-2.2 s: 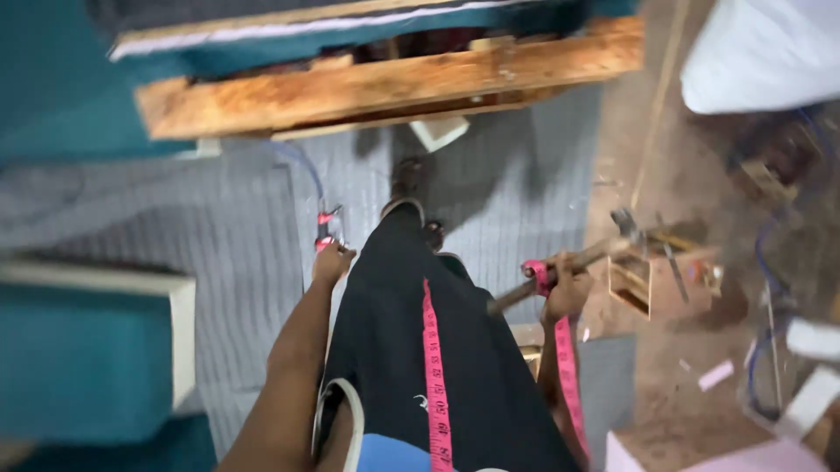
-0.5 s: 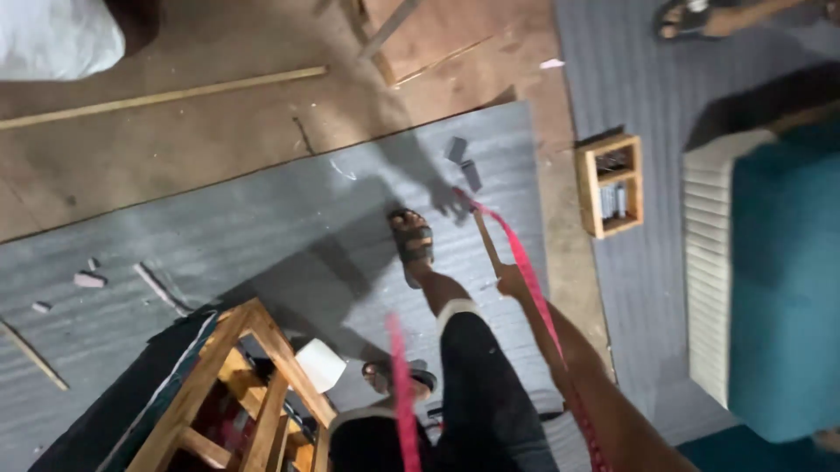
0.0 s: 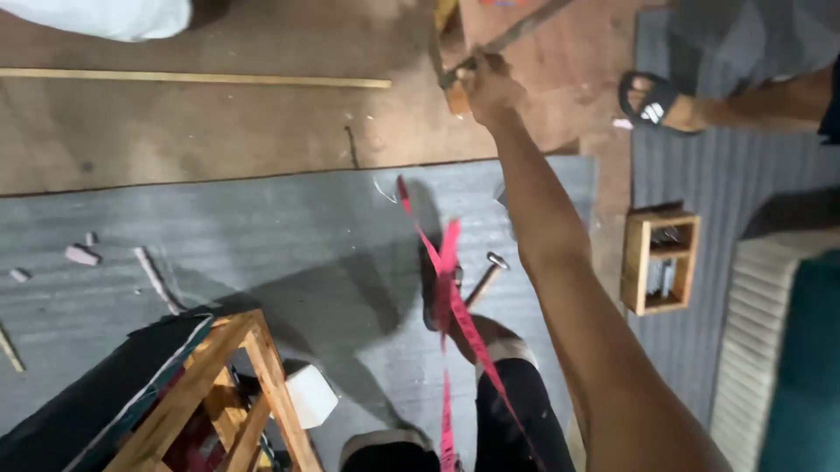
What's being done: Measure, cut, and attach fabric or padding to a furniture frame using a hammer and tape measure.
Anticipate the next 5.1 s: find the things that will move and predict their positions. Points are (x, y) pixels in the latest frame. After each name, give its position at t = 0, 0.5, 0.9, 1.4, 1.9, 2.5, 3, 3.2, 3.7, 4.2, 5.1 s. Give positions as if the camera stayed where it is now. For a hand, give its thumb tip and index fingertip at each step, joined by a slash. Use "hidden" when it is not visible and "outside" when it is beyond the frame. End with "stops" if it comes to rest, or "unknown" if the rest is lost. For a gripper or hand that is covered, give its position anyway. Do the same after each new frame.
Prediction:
flat metal saw blade: (509, 37) (543, 30) (139, 426) outside outside outside outside outside outside outside outside
right hand: (465, 73)/(477, 35) (535, 66)/(540, 68) (279, 359)/(263, 326) outside outside outside outside outside outside outside outside

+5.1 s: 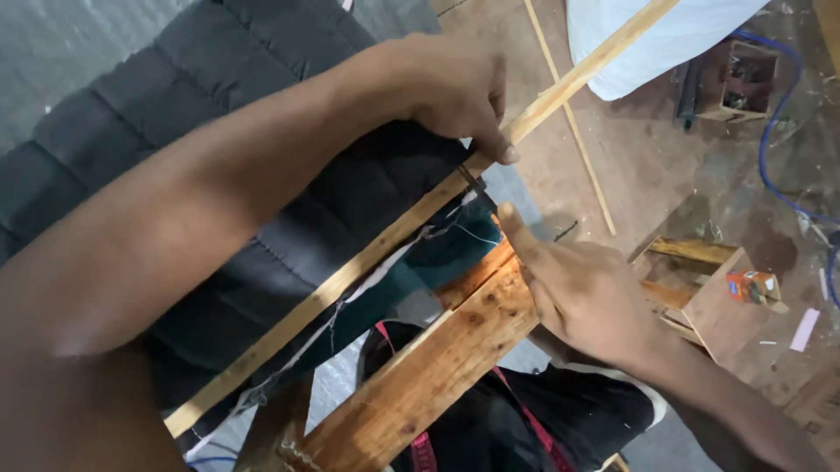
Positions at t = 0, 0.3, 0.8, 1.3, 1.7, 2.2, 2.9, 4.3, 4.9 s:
flat metal saw blade: (488, 202) (489, 206) (494, 211) (487, 208) (496, 214) (488, 217) (485, 214) (494, 221) (486, 219)
thin wooden strip end piece: (577, 79) (583, 79) (572, 84) (574, 88) (571, 96) (569, 101) (562, 103) (564, 112) (547, 113)
right hand: (539, 281)/(516, 213) (535, 282)/(513, 209) (539, 287)/(516, 220) (531, 280)/(509, 217) (532, 289)/(517, 219) (527, 289)/(508, 220) (534, 293)/(514, 227) (537, 294)/(515, 231) (539, 282)/(505, 229)

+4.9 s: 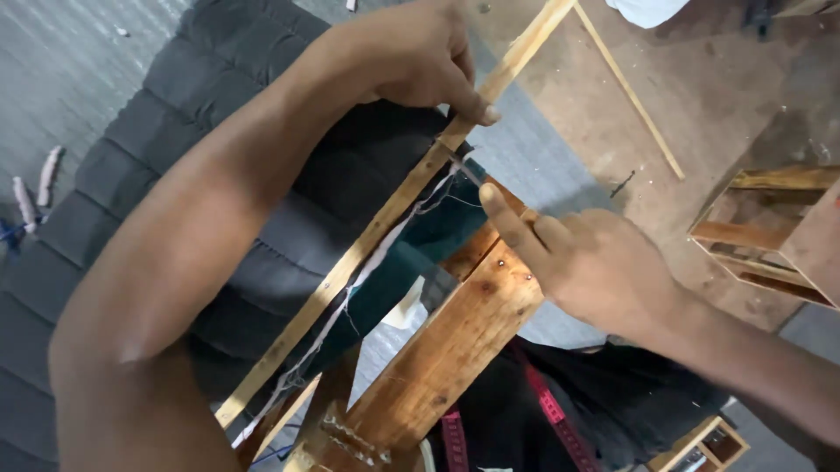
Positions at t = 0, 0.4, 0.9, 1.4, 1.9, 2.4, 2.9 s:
flat metal saw blade: (475, 181) (476, 176) (486, 192) (477, 184) (482, 190) (603, 210) (403, 188)
thin wooden strip end piece: (525, 50) (533, 46) (531, 55) (507, 59) (498, 63) (708, 51) (708, 51)
left hand: (485, 122)/(457, 99) (489, 129)/(461, 112) (484, 134)/(453, 116) (478, 128)/(451, 110) (469, 129)/(444, 116) (410, 90)/(396, 105) (231, 153)/(226, 160)
right hand: (542, 241)/(495, 189) (555, 247)/(500, 177) (546, 250)/(501, 188) (543, 244)/(488, 183) (558, 247)/(511, 188) (605, 235)/(613, 220) (430, 175)/(434, 161)

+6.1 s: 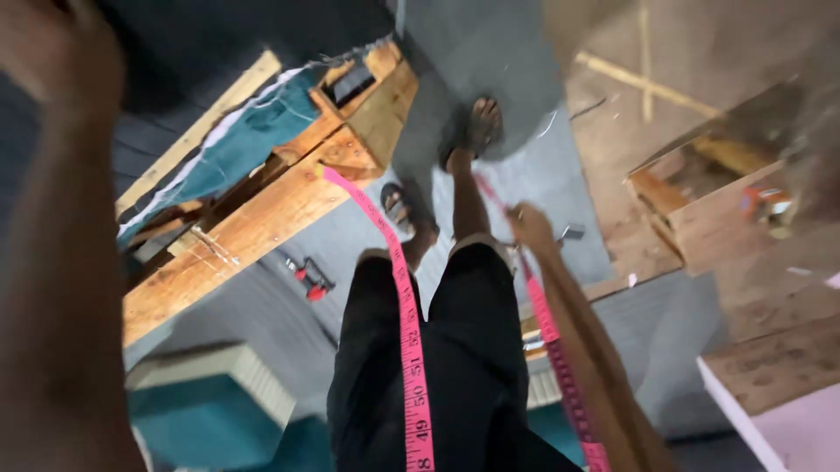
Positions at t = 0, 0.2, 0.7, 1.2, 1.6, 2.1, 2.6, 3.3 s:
flat metal saw blade: (516, 236) (533, 225) (503, 210) (453, 186) (337, 123) (197, 48) (164, 52) (114, 17)
left hand: (80, 1)/outside (228, 116)/(192, 94) (356, 322)/(352, 323) (300, 309)/(307, 303) (294, 304)/(313, 302) (222, 250)/(232, 248) (88, 207)/(112, 203) outside
right hand: (506, 212)/(516, 218) (531, 245)/(537, 252) (519, 251)/(527, 225) (426, 200)/(443, 176) (399, 98)/(411, 87) (192, 56)/(208, 66) (111, 28)/(126, 32) outside

